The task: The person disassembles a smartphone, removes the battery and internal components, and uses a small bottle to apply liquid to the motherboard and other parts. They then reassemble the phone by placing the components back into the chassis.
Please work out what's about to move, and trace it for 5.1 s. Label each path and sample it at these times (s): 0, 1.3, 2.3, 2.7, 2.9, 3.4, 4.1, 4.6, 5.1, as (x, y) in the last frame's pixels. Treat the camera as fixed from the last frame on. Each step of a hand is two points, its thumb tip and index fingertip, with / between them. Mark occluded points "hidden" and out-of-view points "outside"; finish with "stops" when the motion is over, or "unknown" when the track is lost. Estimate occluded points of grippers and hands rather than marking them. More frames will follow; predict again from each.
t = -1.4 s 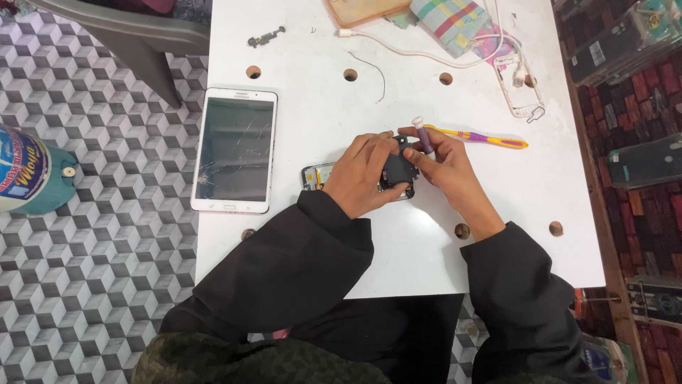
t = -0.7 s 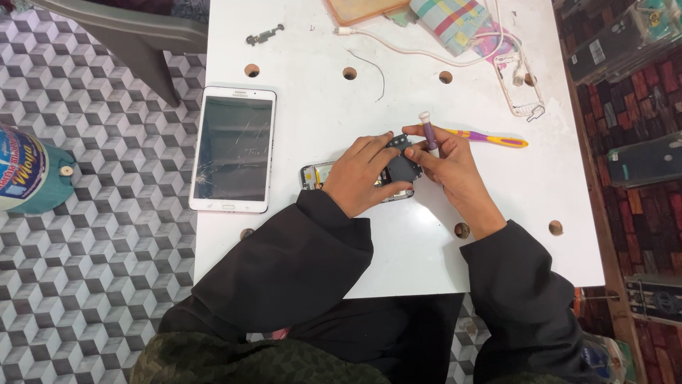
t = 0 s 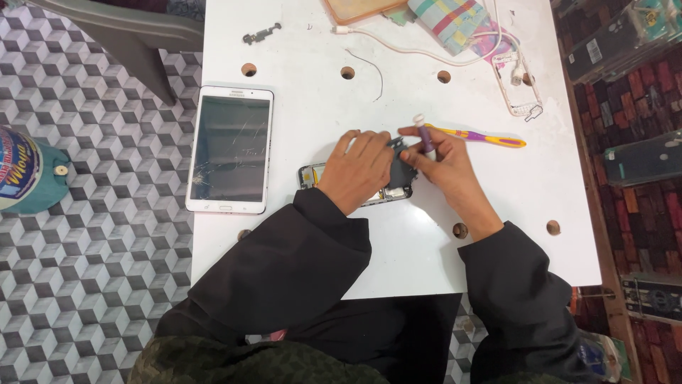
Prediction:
purple screwdriver with white cap: (425, 137) (428, 139) (427, 139) (424, 139) (425, 136) (405, 167) (408, 170) (410, 158) (409, 159)
black plastic motherboard cover: (401, 167) (414, 155) (413, 155) (411, 156) (409, 156) (406, 150) stops
left hand: (384, 160)/(385, 149) (342, 138)/(349, 135) (344, 151)/(344, 151) (338, 133)/(338, 132) (339, 134)/(342, 130) (338, 139)/(348, 127) (383, 177)/(387, 149) (398, 182)/(384, 151) (397, 181)/(385, 153)
right hand: (404, 155)/(400, 135) (425, 145)/(424, 124) (423, 145)/(421, 124) (421, 145)/(420, 124) (422, 142)/(422, 125) (402, 165)/(395, 149) (409, 171)/(403, 156) stops

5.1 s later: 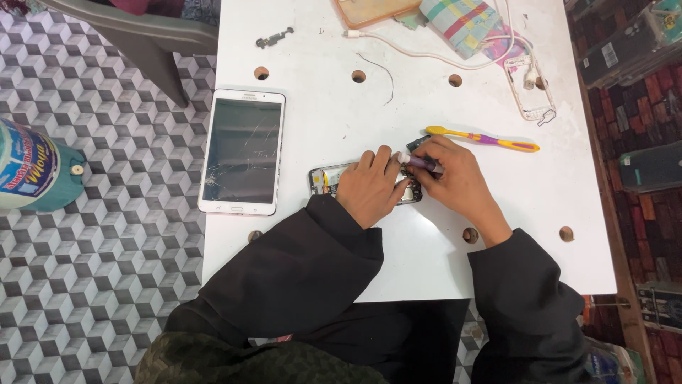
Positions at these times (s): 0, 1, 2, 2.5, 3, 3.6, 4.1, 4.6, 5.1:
purple screwdriver with white cap: (420, 162) (433, 147) (506, 105) (493, 118) (470, 139) (468, 139) stops
phone motherboard: (407, 182) (407, 168) (480, 132) (478, 153) (464, 170) stops
yellow and purple toothbrush: (483, 139) (483, 139) (483, 139) (483, 139) (479, 135) (484, 124) stops
left hand: (407, 184)/(395, 155) (397, 159)/(403, 148) (406, 197)/(397, 175) (404, 202)/(399, 177) (404, 204)/(398, 176) (392, 216)/(389, 176) (393, 207)/(393, 171) (399, 216)/(397, 182) (402, 211)/(406, 194)
right hand: (415, 172)/(418, 159) (417, 156)/(420, 137) (501, 119)/(494, 114) (490, 129)/(482, 133) (471, 148)/(472, 146) (468, 146)/(470, 138) stops

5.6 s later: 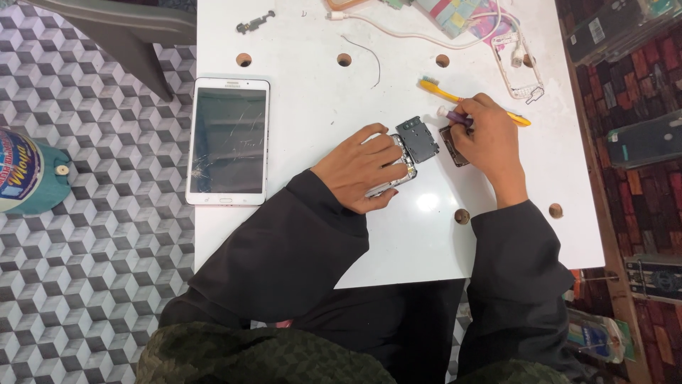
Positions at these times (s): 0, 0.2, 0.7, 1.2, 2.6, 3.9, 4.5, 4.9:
purple screwdriver with white cap: (455, 116) (459, 113) (407, 192) (498, 115) (470, 149) (459, 123) (466, 114) (515, 103)
white phone battery with yellow edges: hidden hidden hidden (454, 104) (441, 134) (439, 138) (457, 132) (502, 128)
left hand: (391, 191)/(399, 173) (392, 181)/(392, 169) (413, 182)/(379, 167) (395, 160)/(404, 145) (402, 183)/(397, 163) (404, 188)/(392, 166) stops
right hand: (457, 126)/(457, 117) (456, 120)/(455, 114) (384, 196)/(383, 171) (477, 101)/(471, 101) (456, 115)/(451, 119) (430, 134)/(442, 111) (436, 146)/(469, 104) (478, 135)/(526, 97)

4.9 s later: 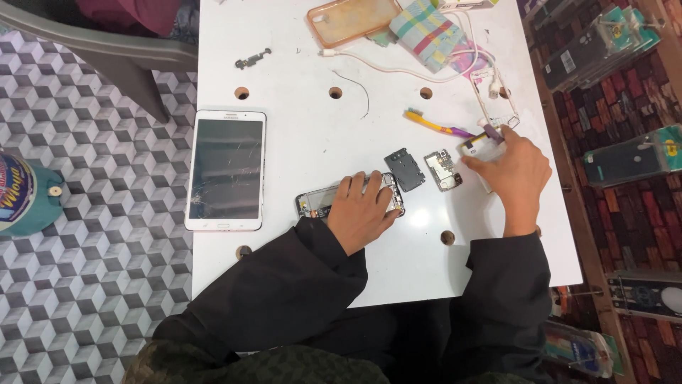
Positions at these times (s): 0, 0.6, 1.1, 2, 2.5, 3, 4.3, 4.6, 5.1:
purple screwdriver with white cap: (492, 132) (464, 144) (442, 165) (439, 167) (400, 175) stops
phone motherboard: (442, 170) (442, 170) (437, 179) (436, 186) (389, 203) stops
white phone battery with yellow edges: (482, 156) (464, 160) hidden hidden (483, 180) stops
left hand: (395, 212)/(381, 192) (392, 213)/(379, 189) (366, 189)/(379, 177) (386, 238)/(387, 160) (358, 192)/(379, 169) (364, 193)/(379, 169) (368, 191)/(381, 168) (385, 203)/(385, 166) (383, 198)/(384, 166)
right hand: (460, 162)/(502, 127) (445, 166)/(478, 130) (443, 200)/(435, 154) (437, 195)/(439, 162) (393, 188)/(394, 182) (393, 189)/(392, 181) (389, 193)/(396, 178) (390, 192)/(396, 178) (396, 189)/(400, 175)

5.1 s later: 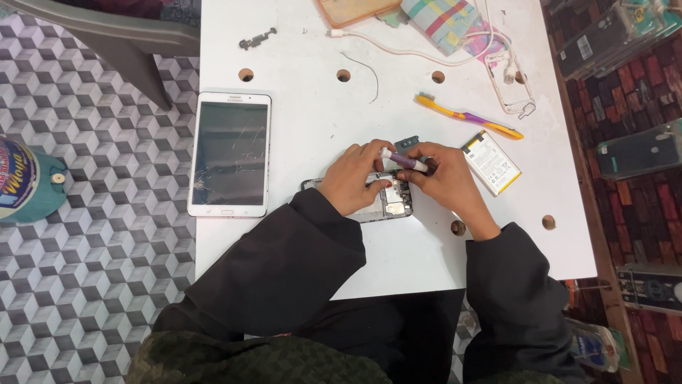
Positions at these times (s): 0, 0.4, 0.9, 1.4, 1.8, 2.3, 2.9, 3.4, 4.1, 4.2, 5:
purple screwdriver with white cap: (403, 161) (408, 163) (430, 148) (450, 148) (427, 152) (423, 157) (424, 158) (505, 123) (503, 136) (500, 137) (489, 133)
black plastic motherboard cover: (407, 146) (407, 146) (407, 146) (407, 146) (414, 155) (421, 161) stops
smartphone chassis: (357, 199) (357, 199) (357, 196) (357, 196) (356, 195) (358, 196) (360, 195) (361, 193) (356, 191) (356, 191) (366, 188)
white phone battery with yellow edges: (491, 163) (491, 163) (491, 163) (491, 163) (491, 163) (491, 163) (491, 163) (489, 163) (489, 155) (487, 155) (434, 134)
left hand: (388, 186)/(390, 153) (388, 177)/(392, 152) (396, 179)/(393, 151) (406, 223)/(399, 181) (405, 223)/(397, 181) (401, 213)/(399, 181) (361, 202)/(373, 182) (346, 231)/(347, 206) (309, 217)/(313, 195) (310, 216)/(310, 195) (321, 210)/(315, 195)
right hand: (401, 176)/(405, 162) (409, 177)/(409, 166) (426, 157)/(429, 151) (432, 159)/(439, 134) (421, 191)/(414, 134) (419, 191)/(409, 134) (420, 190)/(409, 141) (484, 141)/(504, 127) (479, 181)/(513, 137) (477, 180)/(512, 134) (448, 133)/(460, 114)

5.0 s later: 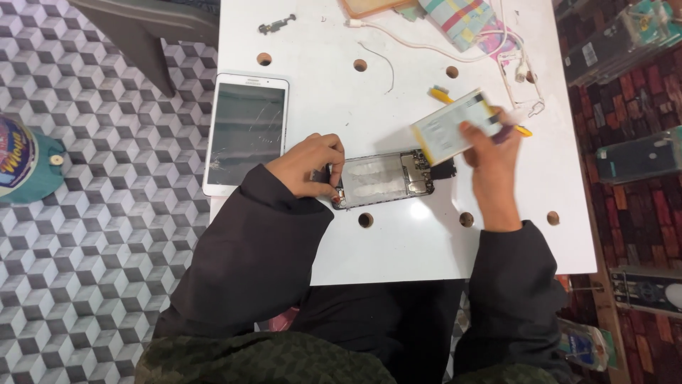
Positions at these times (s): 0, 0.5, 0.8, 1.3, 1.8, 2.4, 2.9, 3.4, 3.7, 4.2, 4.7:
purple screwdriver with white cap: (505, 128) (412, 168) (411, 177) (419, 160) (403, 170) (490, 137) (474, 140) (469, 140) (466, 140) (464, 138) (442, 159)
white phone battery with yellow edges: (456, 126) (390, 162) (380, 170) (375, 178) (374, 179) (392, 187) stops
left hand: (335, 198)/(330, 183) (334, 202)/(326, 186) (333, 200)/(327, 185) (337, 202)/(327, 184) (336, 198)/(340, 173) (369, 175)/(371, 168) (386, 187)/(403, 175) (400, 210)/(406, 174) stops
right hand: (464, 126)/(476, 108) (398, 165)/(418, 136) (393, 167)/(407, 140) (407, 159)/(406, 156) (403, 163)/(407, 160) (488, 111)/(489, 127) (471, 116)/(482, 135) (465, 120)/(476, 136) (462, 122)/(473, 137) (458, 123)/(470, 137) (434, 155)/(437, 148)

